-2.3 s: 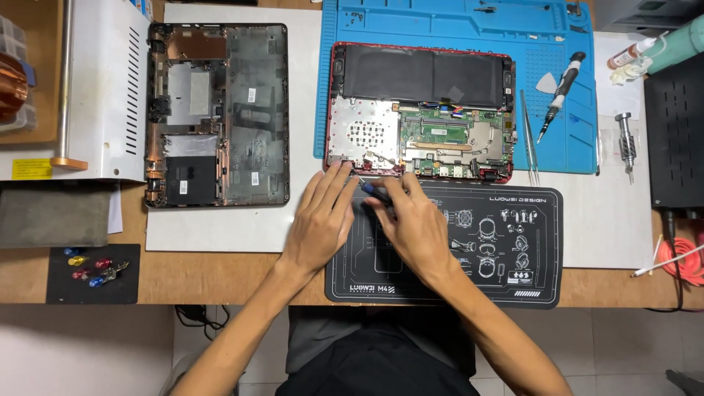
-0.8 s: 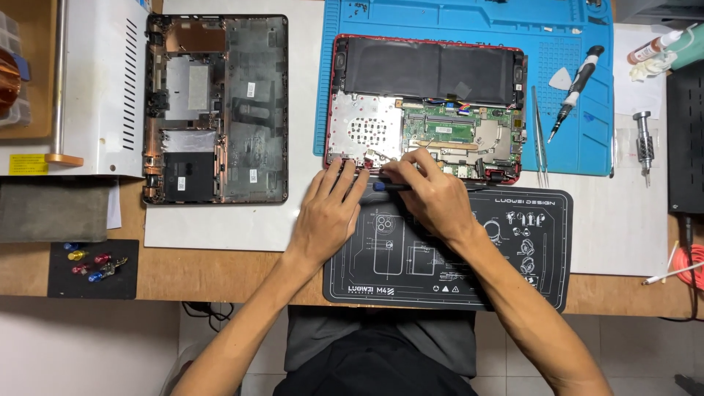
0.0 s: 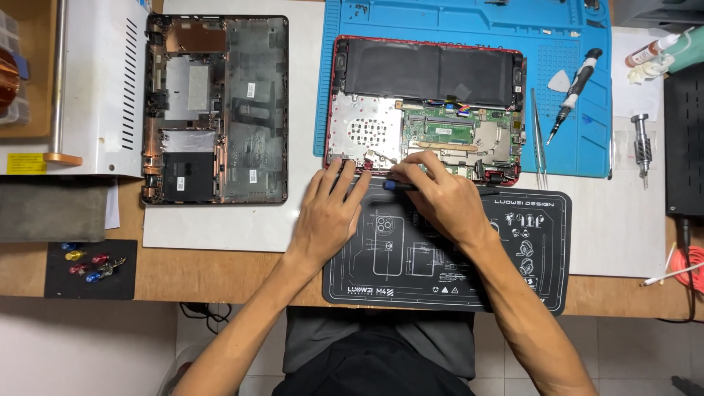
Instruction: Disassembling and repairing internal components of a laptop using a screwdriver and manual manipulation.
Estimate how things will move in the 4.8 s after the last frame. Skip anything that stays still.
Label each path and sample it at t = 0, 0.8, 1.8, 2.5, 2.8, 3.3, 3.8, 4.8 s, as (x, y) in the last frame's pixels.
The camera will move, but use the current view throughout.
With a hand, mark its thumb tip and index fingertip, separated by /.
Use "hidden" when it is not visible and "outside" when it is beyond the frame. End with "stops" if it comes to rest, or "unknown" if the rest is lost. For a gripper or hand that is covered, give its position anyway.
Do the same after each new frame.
black screwdriver with blue cap: (410, 187) (404, 182) (392, 196) (397, 186) (397, 187) (397, 191) (406, 175) (401, 178)
right hand: (405, 180)/(399, 174) (401, 182)/(394, 168) (401, 189)/(386, 180) (403, 181)/(390, 175) (403, 183)/(389, 176) (403, 186)/(392, 176) (392, 168)/(394, 166) (395, 177)/(399, 173)

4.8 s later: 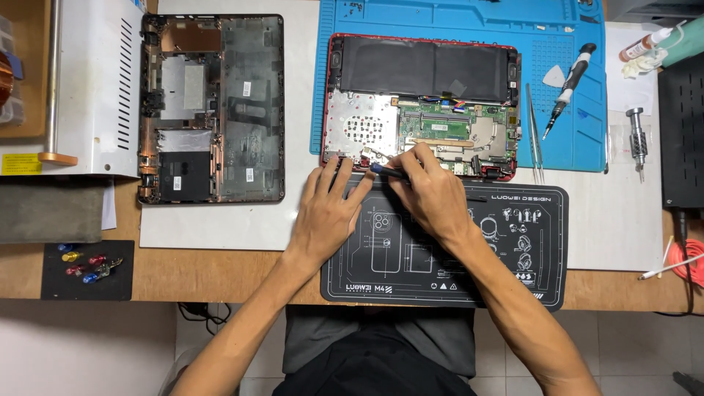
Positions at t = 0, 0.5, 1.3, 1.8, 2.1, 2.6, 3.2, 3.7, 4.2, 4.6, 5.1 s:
black screwdriver with blue cap: (398, 175) (398, 173) (398, 179) (403, 180) (427, 172) (427, 170) (423, 174) (420, 177) (416, 182) (427, 174) (424, 176)
left hand: (353, 193)/(370, 177) (353, 194)/(372, 178) (353, 194)/(371, 177) (356, 191)/(375, 171) (365, 195)/(386, 174) (364, 194)/(387, 170) (365, 193)/(390, 173) (367, 194)/(385, 175) (359, 189)/(378, 172) (358, 168)/(361, 144) (365, 163)/(365, 153)
right hand: (391, 174)/(395, 170) (391, 173)/(395, 170) (398, 182)/(396, 173) (403, 178)/(398, 172) (419, 168)/(409, 162) (412, 161)/(407, 152) (406, 165)/(404, 158) (404, 170)/(402, 164) (405, 174)/(400, 171) (415, 166)/(410, 164) (408, 173)/(403, 166)

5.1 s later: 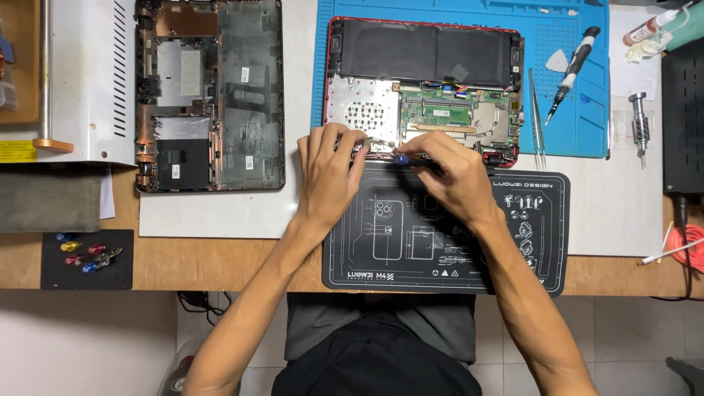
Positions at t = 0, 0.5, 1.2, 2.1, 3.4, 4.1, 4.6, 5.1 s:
black screwdriver with blue cap: (424, 163) (410, 172) (402, 168) (400, 168) (408, 160) (432, 160) (431, 163) (434, 166)
small red-wired cable with connector: (368, 147) (371, 149) hidden (375, 145) (388, 147) (391, 153) (393, 153) (397, 150)
left hand: (364, 150)/(364, 140) (367, 149)/(368, 145) (382, 156)/(401, 151) (379, 148)/(387, 142) (382, 153)/(384, 154) (383, 152)/(382, 153) (386, 150)/(385, 152) (393, 142)/(391, 142)
right hand: (408, 160)/(403, 153) (402, 172)/(392, 169) (404, 162)/(397, 163) (404, 165)/(388, 162) (405, 151)/(402, 153) (423, 156)/(415, 151) (421, 161)/(412, 152) (425, 161)/(414, 146)

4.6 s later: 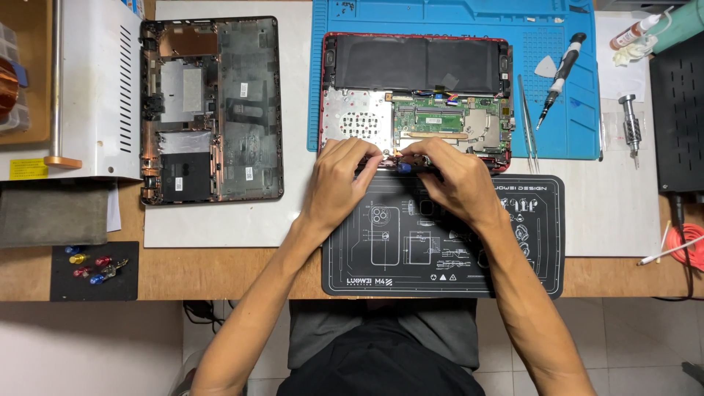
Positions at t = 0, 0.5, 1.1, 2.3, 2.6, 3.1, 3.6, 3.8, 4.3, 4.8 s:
black screwdriver with blue cap: (425, 168) (427, 171) (451, 159) (432, 166) stops
left hand: (380, 157)/(379, 159) (386, 150)/(384, 149) (383, 144)/(384, 143) (389, 162)/(382, 148) (392, 166)/(384, 150) (392, 164)/(387, 155) (394, 163)/(389, 153) (395, 164)/(395, 150) (392, 164)/(385, 165) (392, 166)/(384, 167)
right hand: (415, 167)/(405, 158) (418, 167)/(406, 152) (439, 148)/(428, 141) (418, 164)/(415, 154) (419, 162)/(415, 154) (417, 161)/(415, 155) stops

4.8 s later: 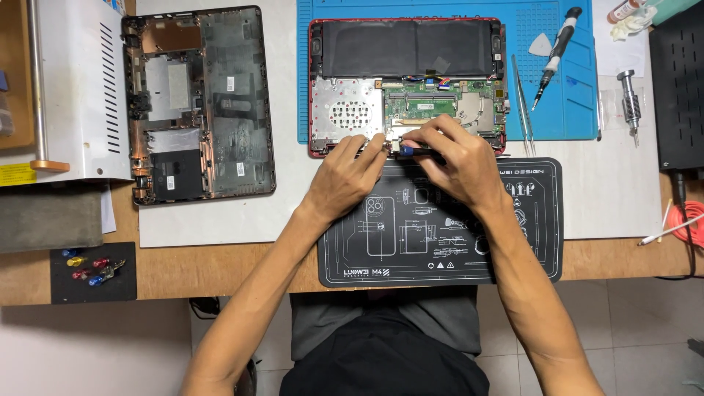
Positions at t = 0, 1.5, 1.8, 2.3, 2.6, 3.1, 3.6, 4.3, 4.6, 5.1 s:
black screwdriver with blue cap: (426, 152) (403, 134) (396, 126) (395, 131) (400, 128) (401, 129) (402, 127) (410, 136) stops
small red-wired cable with connector: (387, 146) (380, 143) (375, 141) (372, 141) (374, 141) (373, 141) (373, 142) (373, 140) (372, 138) (368, 145)
left hand: (383, 155)/(376, 157) (383, 160)/(381, 154) (383, 160)/(381, 154) (382, 162)/(380, 157) (382, 162)/(382, 156) (383, 163)/(382, 157) (384, 166)/(386, 156) (382, 165)/(383, 158) (374, 160)/(381, 145) (349, 150)/(359, 140)
right hand: (409, 144)/(409, 141) (392, 136)/(370, 119) (387, 135)/(371, 122) (388, 139)/(380, 125) (390, 137)/(384, 116) (397, 134)/(384, 112) (395, 135)/(385, 115) (406, 148)/(399, 140) stops

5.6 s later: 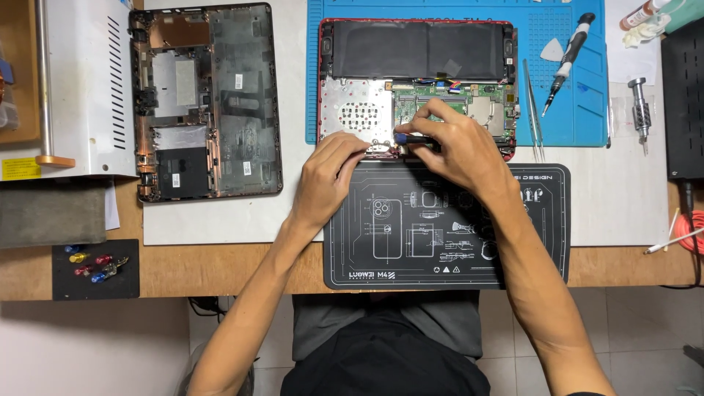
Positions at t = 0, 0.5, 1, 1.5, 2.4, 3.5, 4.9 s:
black screwdriver with blue cap: (419, 140) (421, 139) (413, 149) (399, 157) (396, 146) (397, 124) outside
left hand: (362, 155)/(370, 148) (358, 158)/(367, 151) (364, 156)/(370, 140) (360, 155)/(373, 145) (357, 157)/(372, 151) (361, 156)/(360, 155) (351, 144)/(349, 134)
right hand: (408, 148)/(404, 137) (412, 145)/(406, 134) (404, 152)/(400, 142) (395, 162)/(393, 150) (385, 157)/(395, 149) (392, 132)/(392, 118) outside

